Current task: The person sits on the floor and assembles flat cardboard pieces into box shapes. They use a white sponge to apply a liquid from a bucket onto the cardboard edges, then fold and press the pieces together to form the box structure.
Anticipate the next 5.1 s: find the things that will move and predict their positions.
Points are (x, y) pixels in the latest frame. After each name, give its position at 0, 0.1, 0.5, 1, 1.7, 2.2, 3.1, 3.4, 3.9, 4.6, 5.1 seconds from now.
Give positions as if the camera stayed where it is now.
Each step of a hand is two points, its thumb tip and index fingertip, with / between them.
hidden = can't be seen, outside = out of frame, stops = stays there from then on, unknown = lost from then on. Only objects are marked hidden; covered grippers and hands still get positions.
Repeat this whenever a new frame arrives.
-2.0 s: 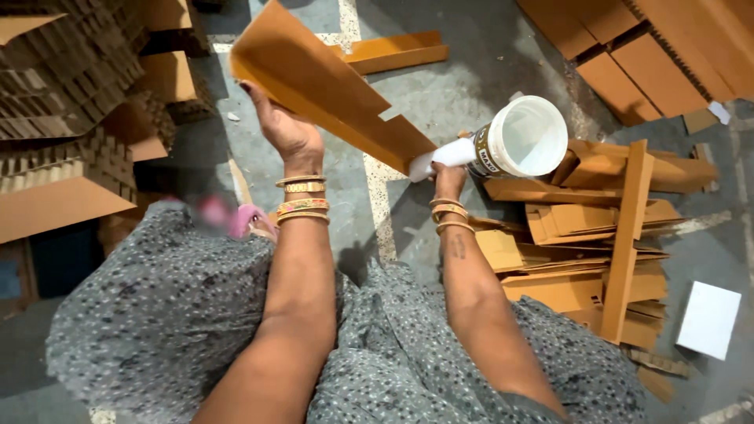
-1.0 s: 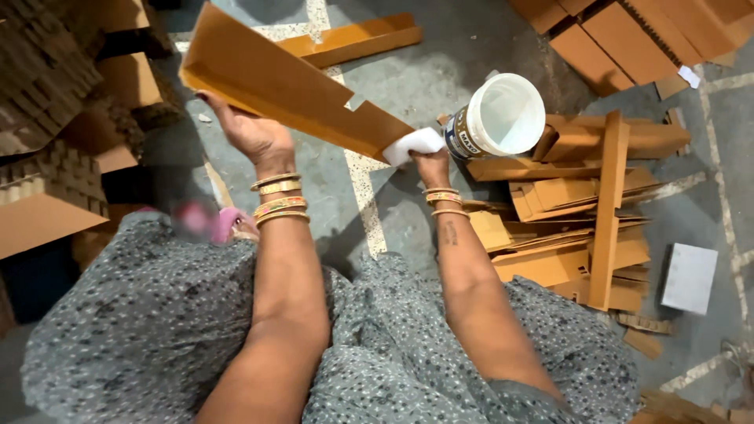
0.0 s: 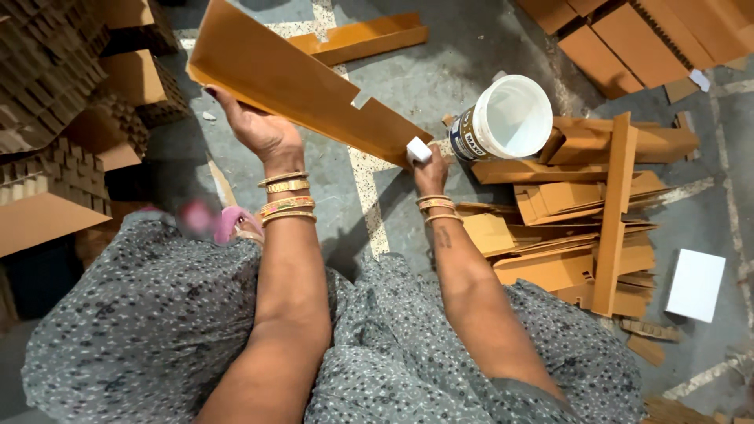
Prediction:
long notched brown cardboard angle strip: (320, 104) (322, 103) (319, 91) (323, 95) (371, 121) (379, 121) (366, 128) (369, 129) (376, 139) (381, 141) (382, 145)
white foam sponge: (419, 151) (416, 148) (386, 117) (399, 135) (552, 86) (499, 112) (520, 127) (481, 65) (402, 61) (434, 53) (394, 67)
left hand: (211, 93)/(221, 63) (214, 90)/(223, 60) (223, 84)/(232, 52) (231, 67)/(242, 41) (299, 53)/(323, 30) (319, 53)/(331, 38) (310, 57)/(325, 50) (317, 50)/(334, 39) (329, 57)/(343, 45) (337, 59)/(350, 44) (347, 63)/(357, 43)
right hand: (417, 157)/(425, 150) (409, 157)/(419, 141) (374, 127)/(380, 116) (395, 146)/(401, 137) (540, 97)/(557, 83) (490, 132)/(506, 131) (521, 130)/(522, 132) (478, 85)/(486, 71) (397, 61)/(391, 36) (420, 64)/(428, 52) (384, 68)/(392, 45)

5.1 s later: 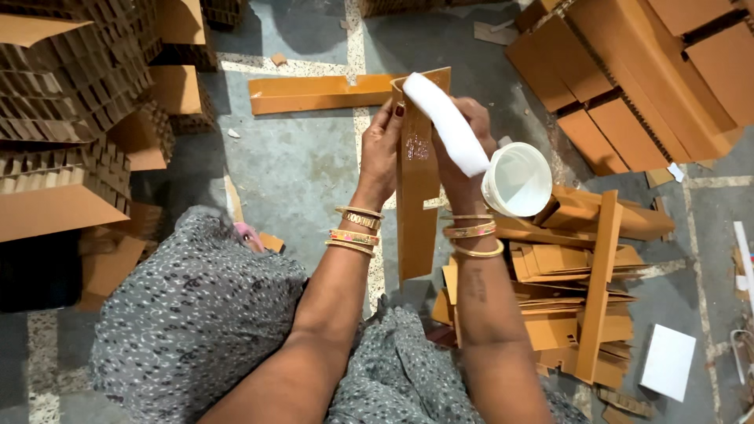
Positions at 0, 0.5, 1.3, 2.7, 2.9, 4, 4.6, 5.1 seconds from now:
white foam sponge: (448, 122) (436, 166) (440, 145) (450, 218) (453, 189) (425, 232) (444, 200) (436, 218)
left hand: (398, 110)/(405, 94) (391, 110)/(402, 95) (394, 109)/(402, 94) (390, 110)/(396, 98) (389, 112)/(398, 99) (384, 111)/(392, 100) (376, 111)/(383, 100) (378, 110)/(385, 98)
right hand: (438, 122)/(449, 104) (429, 163)/(423, 142) (434, 136)/(428, 117) (450, 212)/(441, 195) (448, 176)/(449, 159) (428, 228)/(417, 213) (441, 193)/(442, 176) (426, 212)/(427, 196)

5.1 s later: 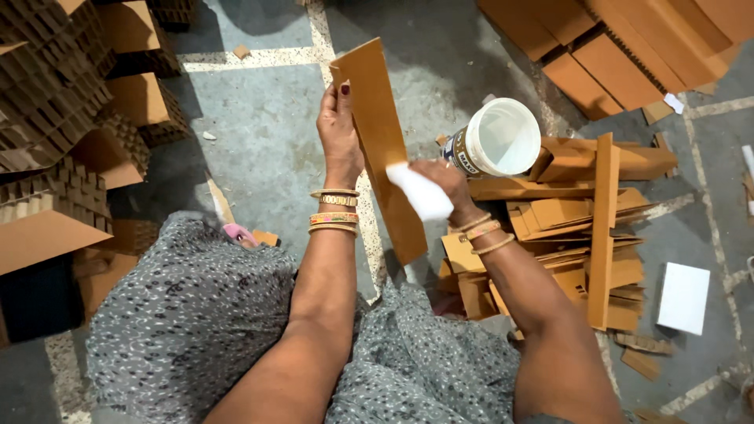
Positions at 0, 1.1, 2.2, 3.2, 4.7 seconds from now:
long notched brown cardboard angle strip: (382, 159) (383, 165) (381, 168) (391, 169) (369, 131)
white foam sponge: (419, 192) (420, 228) (421, 175) (405, 213) (497, 128)
left hand: (343, 89)/(349, 76) (339, 92)/(348, 80) (343, 95)/(350, 83) (374, 166)/(389, 170) (336, 118)/(354, 108)
right hand: (409, 187)/(408, 171) (424, 229)/(410, 215) (414, 165)/(411, 148) (401, 207)/(396, 193) (490, 140)/(498, 141)

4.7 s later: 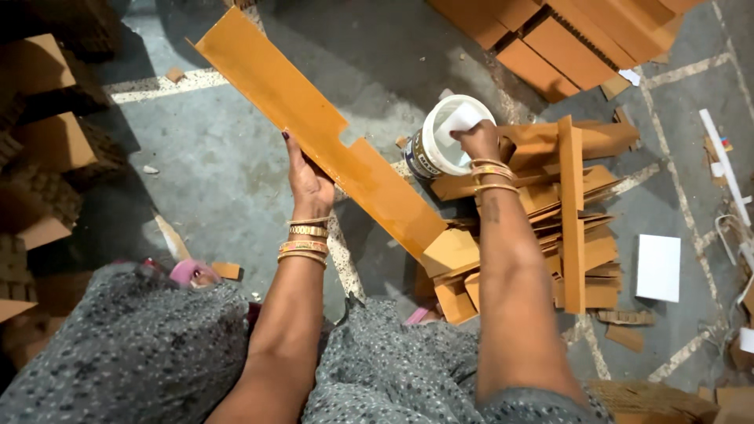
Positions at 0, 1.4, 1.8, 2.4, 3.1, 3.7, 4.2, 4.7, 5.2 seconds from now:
long notched brown cardboard angle strip: (324, 144) (332, 146) (333, 139) (337, 136) (346, 126) (334, 124) (352, 123) (342, 132) (321, 131)
white foam sponge: (459, 121) (415, 122) (405, 159) (451, 250) (413, 153) (446, 212) (411, 183) (429, 238) (483, 251)
left hand: (286, 135)/(306, 121) (295, 122)/(318, 116) (289, 118)/(314, 107) (284, 114)/(314, 103) (291, 107)/(323, 93) (278, 104)/(307, 88) (304, 107)/(334, 99) (287, 113)/(317, 98) (259, 115)/(289, 95)
right hand: (453, 135)/(462, 134) (418, 144)/(415, 130) (406, 171)/(396, 155) (451, 241)/(429, 228) (404, 155)/(396, 136) (450, 206)/(433, 187) (400, 179)/(394, 158) (428, 236)/(408, 221) (480, 246)/(464, 225)

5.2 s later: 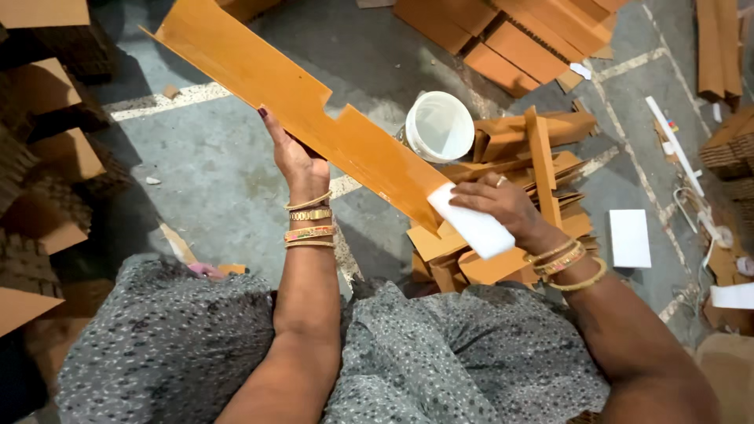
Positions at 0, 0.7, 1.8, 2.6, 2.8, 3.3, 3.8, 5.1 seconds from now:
long notched brown cardboard angle strip: (316, 127) (340, 119) (314, 113) (351, 103) (335, 103) (312, 113) (322, 113) (304, 110)
white foam sponge: (471, 220) (430, 173) (460, 210) (414, 181) (425, 191) (475, 193) (469, 180) (472, 182)
left hand: (259, 113)/(284, 97) (291, 104)/(314, 89) (258, 115)/(273, 88) (314, 115)/(327, 88) (295, 112)/(305, 88) (251, 128)/(272, 98) (263, 127)/(284, 97) (246, 121)/(260, 91)
right hand: (468, 216)/(452, 198) (433, 164)/(419, 150) (455, 211)/(458, 186) (413, 178)/(409, 156) (425, 186)/(419, 167) (477, 184)/(470, 165) (454, 179)/(469, 154) (470, 172)/(464, 154)

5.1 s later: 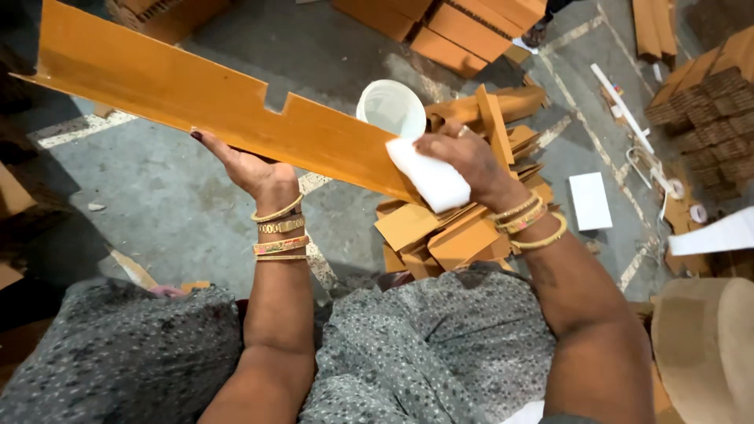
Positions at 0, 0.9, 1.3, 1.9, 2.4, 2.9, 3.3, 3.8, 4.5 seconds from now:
long notched brown cardboard angle strip: (257, 120) (246, 118) (245, 116) (236, 121) (256, 119) (306, 116) (303, 103) (243, 109) (243, 123)
white foam sponge: (429, 175) (455, 188) (465, 165) (442, 181) (422, 190) (376, 170) (362, 172) (419, 183) (447, 144)
left hand: (196, 137)/(209, 106) (186, 146)/(200, 110) (185, 145)/(199, 107) (176, 150)/(184, 112) (198, 147)/(208, 109) (256, 142)/(274, 106) (275, 134)/(303, 104) (190, 143)/(195, 109) (188, 158)/(198, 115)
right hand: (427, 165)/(418, 149) (451, 178)/(454, 161) (454, 158)/(469, 137) (438, 179)/(442, 157) (411, 194)/(409, 171) (358, 170)/(353, 148) (357, 169)/(356, 143) (417, 186)/(413, 165) (438, 163)/(440, 147)

